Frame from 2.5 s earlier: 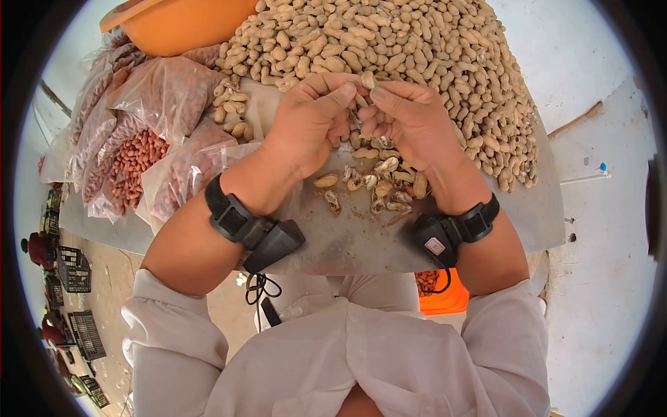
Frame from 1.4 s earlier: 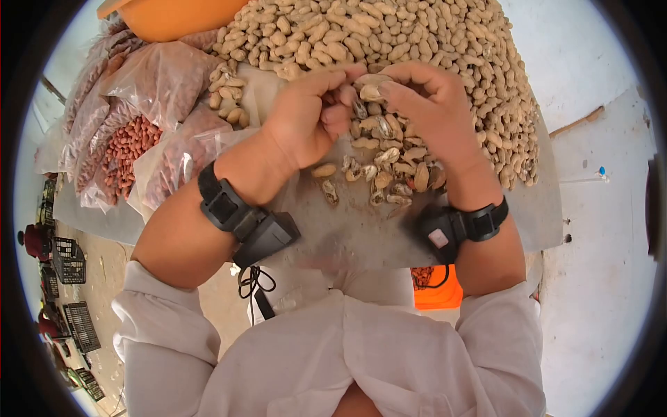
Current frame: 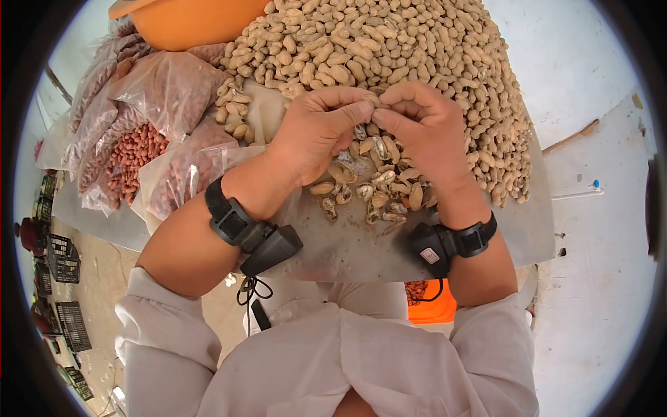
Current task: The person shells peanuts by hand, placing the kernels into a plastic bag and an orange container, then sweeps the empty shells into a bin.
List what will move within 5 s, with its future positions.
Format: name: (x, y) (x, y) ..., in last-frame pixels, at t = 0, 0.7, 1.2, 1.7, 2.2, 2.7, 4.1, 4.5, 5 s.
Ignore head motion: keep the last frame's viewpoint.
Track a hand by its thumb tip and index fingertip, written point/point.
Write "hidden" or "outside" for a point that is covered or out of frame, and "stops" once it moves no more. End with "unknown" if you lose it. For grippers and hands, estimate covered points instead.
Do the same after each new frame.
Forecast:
peanut pod: (376, 102) (368, 100) (369, 102) (373, 95) (360, 109) (364, 107) hidden hidden hidden
peanut pod: hidden hidden hidden hidden hidden hidden hidden (330, 151) (369, 93)
handful of red peanut kernels: hidden hidden hidden hidden (340, 119) hidden (316, 102) (316, 104) (324, 104)
left hand: (365, 105)/(372, 99) (366, 102)/(371, 96) (363, 101)/(372, 97) (356, 94)/(371, 92) (346, 99)/(353, 109) (356, 103)/(372, 102) (325, 72)/(340, 68) (323, 70)/(338, 65) (369, 101)/(369, 92)
right hand: (381, 111)/(386, 104) (373, 113)/(372, 111) (373, 113)/(373, 113) (384, 99)/(370, 110) (368, 112)/(361, 107) (368, 118)/(370, 107) (340, 170)/(331, 164) (343, 165)/(338, 159) (376, 105)/(372, 89)

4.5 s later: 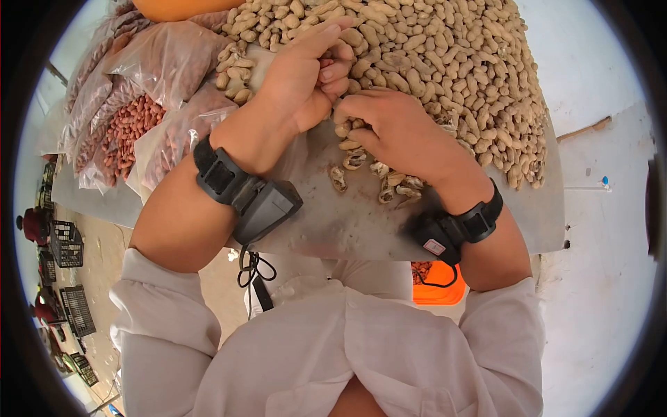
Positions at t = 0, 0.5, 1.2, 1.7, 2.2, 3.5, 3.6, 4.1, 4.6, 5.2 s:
peanut pod: (341, 116) (387, 53) (392, 64) (386, 69) (387, 69) (383, 85) (380, 106) hidden hidden hidden
peanut pod: hidden hidden hidden hidden hidden hidden hidden (424, 96) (390, 61) (392, 69)
handful of red peanut kernels: (326, 65) (335, 64) (350, 63) hidden hidden hidden hidden hidden (351, 73) hidden
left hand: (334, 28)/(351, 25) (387, 60)/(386, 53) (389, 73)/(390, 55) (391, 75)/(389, 73) (385, 74)/(384, 73) (350, 63)/(370, 61) (338, 50)/(358, 39) (409, 99)/(409, 97) (386, 78)/(385, 68) (402, 76)/(411, 61)
right hand: (354, 131)/(349, 124) (394, 66)/(389, 49) (413, 60)/(403, 56) (394, 75)/(381, 54) (389, 76)/(382, 58) (395, 91)/(384, 75) (389, 108)/(376, 96) (459, 45)/(423, 32) (388, 71)/(388, 53) (393, 82)/(389, 67)

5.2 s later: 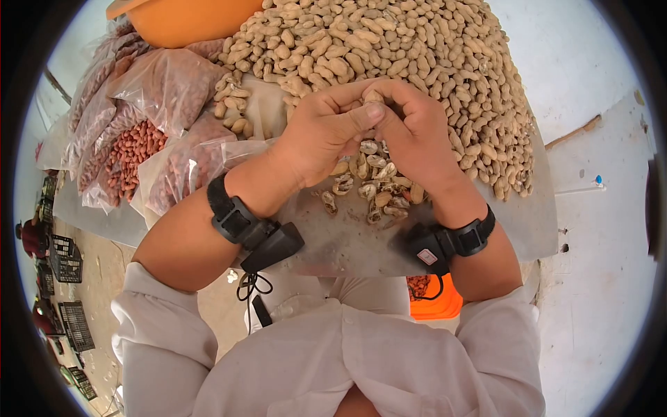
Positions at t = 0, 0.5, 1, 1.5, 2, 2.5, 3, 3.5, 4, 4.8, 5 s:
peanut pod: (373, 99) (369, 96) (370, 93) (368, 91) (356, 109) (374, 121) hidden hidden hidden hidden hidden
left hand: (381, 106)/(391, 90) (379, 96)/(388, 83) (356, 80)/(362, 103) (351, 81)/(364, 96) (346, 86)/(343, 104) (296, 47)/(312, 47) (289, 42)/(306, 45) (313, 51)/(328, 52) (370, 101)/(372, 94) (384, 108)/(384, 87) (384, 105)/(386, 88)
right hand: (374, 111)/(370, 97) (371, 107)/(366, 97) (370, 105)/(364, 97) (367, 104)/(365, 86) (364, 116)/(358, 97) (379, 133)/(366, 118) (340, 139)/(344, 134) (347, 129)/(348, 118) (382, 91)/(378, 82) (377, 103)/(373, 106) unknown

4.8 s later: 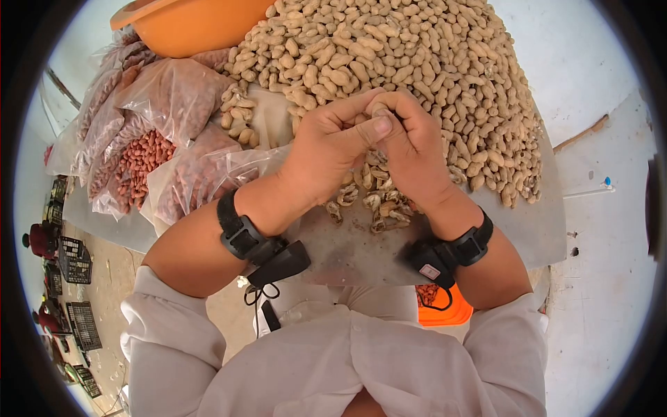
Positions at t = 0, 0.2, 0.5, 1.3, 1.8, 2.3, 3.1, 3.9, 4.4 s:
peanut pod: (379, 111) (379, 109) (377, 108) (375, 106) (371, 105) (383, 103) (369, 115) (372, 99) hidden
handful of red peanut kernels: hidden hidden hidden hidden hidden hidden (349, 131) (344, 131) (327, 116)
left hand: (385, 119)/(386, 97) (385, 117)/(389, 98) (381, 115)/(385, 96) (377, 113)/(380, 126) (370, 103)/(370, 125) (361, 96)/(379, 99) (352, 109)/(358, 118) (353, 103)/(366, 114) (299, 62)/(313, 64)

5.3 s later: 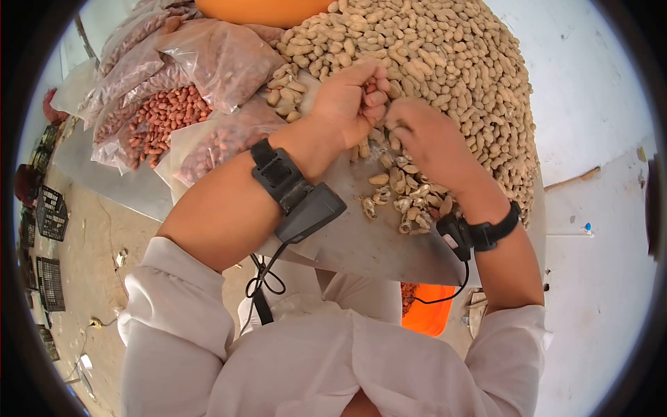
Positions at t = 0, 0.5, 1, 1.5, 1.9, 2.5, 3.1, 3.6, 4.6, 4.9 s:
peanut pod: hidden (433, 111) (435, 120) (436, 121) (428, 123) (438, 119) (430, 123) (415, 128) (446, 150) hidden
handful of red peanut kernels: (368, 92) (405, 112) (412, 113) (415, 118) (408, 122) (412, 121) (405, 139) (395, 143) (367, 106) (368, 98)
left hand: (368, 59)/(384, 75) (426, 117)/(430, 110) (433, 115)/(435, 113) (440, 124)/(441, 120) (430, 130)/(431, 126) (434, 126)/(438, 124) (409, 118)/(417, 130) (404, 119)/(414, 126) (387, 74)/(396, 76) (382, 67)/(390, 68)
right hand: (399, 131)/(392, 122) (438, 120)/(433, 106) (434, 136)/(438, 124) (439, 130)/(434, 119) (432, 137)/(424, 128) (445, 128)/(430, 127) (433, 135)/(436, 118) (419, 143)/(417, 122) (442, 156)/(439, 148) (419, 153)/(414, 146)

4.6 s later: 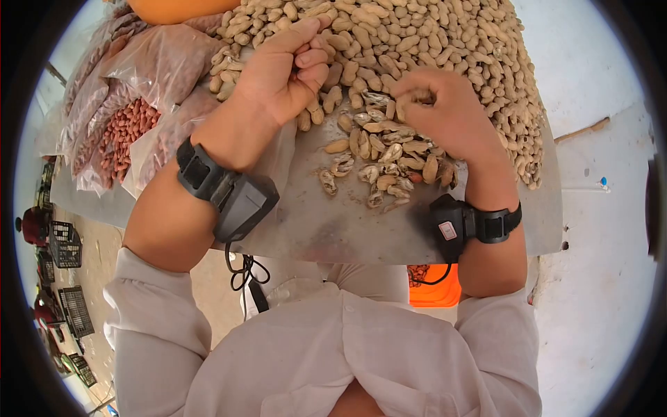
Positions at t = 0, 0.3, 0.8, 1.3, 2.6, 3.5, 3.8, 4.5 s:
peanut pod: hidden hidden hidden (318, 101) (380, 65) (380, 66) (378, 53) (377, 51)
handful of red peanut kernels: (299, 65) (301, 56) hidden hidden (345, 75) (345, 72) (341, 66) (340, 66)
left hand: (313, 22)/(329, 23) (307, 17)/(321, 17) (294, 9)/(307, 13) (297, 10)/(307, 14) (374, 79)/(376, 83) (370, 77)/(371, 70) (373, 72)/(376, 63) (377, 65)/(376, 70)
right hand: (409, 105)/(404, 96) (374, 106)/(368, 98) (320, 115)/(320, 102) (328, 106)/(316, 93) (391, 67)/(379, 68) (397, 86)/(391, 59) (394, 87)/(395, 63) (403, 63)/(394, 59)

